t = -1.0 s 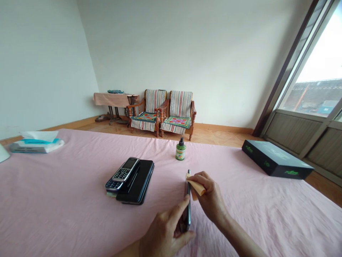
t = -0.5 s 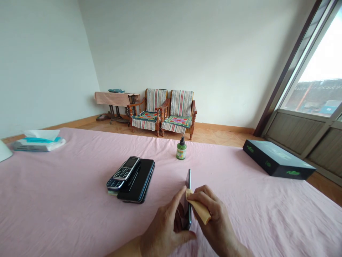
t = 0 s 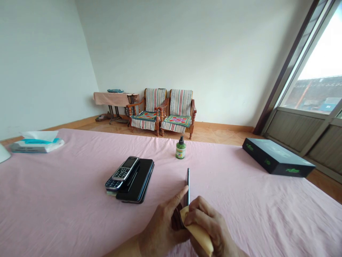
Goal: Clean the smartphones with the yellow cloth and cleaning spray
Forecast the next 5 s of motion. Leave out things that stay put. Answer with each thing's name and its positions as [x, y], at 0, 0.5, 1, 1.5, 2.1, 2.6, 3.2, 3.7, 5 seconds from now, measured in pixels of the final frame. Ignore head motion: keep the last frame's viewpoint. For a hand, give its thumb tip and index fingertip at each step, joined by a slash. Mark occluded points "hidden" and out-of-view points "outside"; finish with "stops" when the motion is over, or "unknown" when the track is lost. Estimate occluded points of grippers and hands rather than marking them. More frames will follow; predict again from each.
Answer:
blue smartphone: [188, 198] [188, 195] [184, 193] [186, 195] [188, 201] [191, 203] [191, 202] [191, 202] [181, 187]
yellow cloth: [198, 233] [197, 205] [192, 205] [194, 201] [199, 195] [203, 185] [200, 190] stops
left hand: [194, 234]/[190, 189] [186, 228]/[187, 189] [183, 224]/[184, 186] [178, 218]/[182, 219] [179, 230]/[188, 210] [178, 232]/[193, 213] [180, 230]/[192, 211] [177, 231]/[189, 212] [174, 206]/[174, 184]
right hand: [190, 237]/[189, 232] [193, 203]/[187, 204] [189, 204]/[180, 204] [193, 199]/[183, 194] [196, 192]/[188, 186] [201, 184]/[195, 178] [202, 185]/[194, 185] [203, 185]/[197, 187] [201, 184]/[196, 184]

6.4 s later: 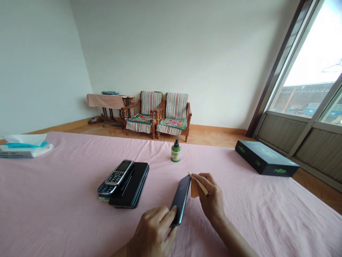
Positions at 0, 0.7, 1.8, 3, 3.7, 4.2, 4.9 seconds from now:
blue smartphone: [181, 199] [180, 200] [179, 198] [178, 196] [180, 194] [178, 193] [178, 190]
yellow cloth: [197, 186] [194, 188] [191, 191] [181, 222] [193, 195] [197, 194] [183, 201]
left hand: [171, 224]/[180, 214] [170, 223]/[177, 225] [169, 222]/[175, 226] [169, 217]/[171, 225] [162, 216]/[176, 207] [168, 207]/[176, 203] [168, 203]/[173, 197]
right hand: [197, 181]/[191, 176] [192, 187]/[185, 181] [189, 191]/[181, 184] [180, 221]/[170, 206] [192, 192]/[187, 184] [191, 189]/[185, 187] [186, 223]/[175, 206]

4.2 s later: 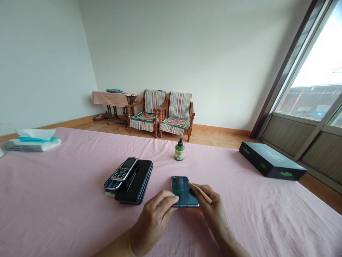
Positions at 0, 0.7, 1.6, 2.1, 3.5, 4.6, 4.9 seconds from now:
blue smartphone: [183, 191] [183, 188] [183, 189] [182, 189] [181, 193] [175, 194] [176, 197]
yellow cloth: [201, 193] [188, 199] [192, 200] [188, 206] [201, 207] [176, 195] [177, 182]
left hand: [173, 204]/[181, 200] [173, 200]/[178, 194] [175, 200]/[179, 196] [175, 203]/[180, 205] [171, 210]/[178, 213] [171, 222]/[170, 227] [171, 222]/[169, 228]
right hand: [195, 188]/[190, 186] [192, 221]/[180, 203] [194, 222]/[183, 205] [189, 222]/[179, 213] [202, 207]/[193, 198] [174, 204]/[169, 207] [177, 182]/[171, 186]

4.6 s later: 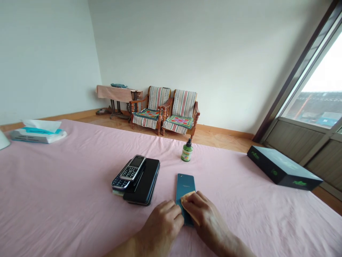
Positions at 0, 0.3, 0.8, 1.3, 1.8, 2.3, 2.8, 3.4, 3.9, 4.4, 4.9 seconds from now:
yellow cloth: [187, 198] [186, 184] [184, 179] [183, 183] [182, 182] [182, 179] [182, 181] [182, 182] [182, 184] [183, 191] [184, 181]
left hand: [181, 226]/[181, 232] [181, 227]/[180, 233] [181, 227]/[179, 233] [179, 224]/[183, 226] [179, 226]/[182, 223] [178, 226]/[182, 224] [178, 226]/[182, 223] [178, 225]/[182, 223] [177, 226]/[182, 221] [176, 225]/[175, 221] [178, 227]/[175, 220]
right hand: [185, 207]/[180, 211] [187, 184]/[180, 187] [186, 180]/[182, 185] [186, 180]/[181, 187] [185, 181]/[179, 186] [186, 182]/[178, 181] [185, 182]/[176, 179] [186, 182]/[177, 180] [185, 184]/[176, 183] [185, 193]/[174, 190] [187, 181]/[177, 178]

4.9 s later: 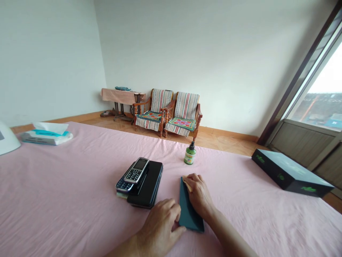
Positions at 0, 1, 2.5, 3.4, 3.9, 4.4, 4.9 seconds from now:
right hand: [190, 185]/[180, 181] [191, 188]/[181, 184] [192, 185]/[184, 184] [192, 186]/[184, 184] [193, 186]/[185, 183] [197, 186]/[190, 185] [196, 187]/[188, 185]

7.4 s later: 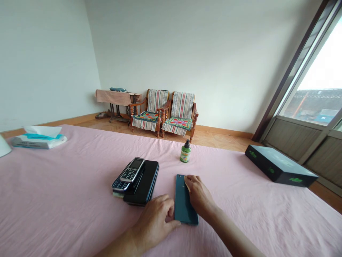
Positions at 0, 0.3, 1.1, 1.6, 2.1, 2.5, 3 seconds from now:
yellow cloth: [187, 183] [188, 203] [189, 203] [186, 210] [186, 212] [189, 214] [191, 215]
left hand: [176, 226]/[172, 220] [173, 223]/[173, 218] [173, 222]/[172, 217] [171, 220]/[171, 215] [172, 220]/[171, 215] [171, 221]/[172, 215] [170, 222]/[171, 215]
right hand: [192, 186]/[182, 182] [192, 214]/[181, 200] [191, 216]/[178, 202] [184, 221]/[172, 219] [185, 224]/[177, 228] [188, 228]/[178, 231] [190, 230]/[180, 230]

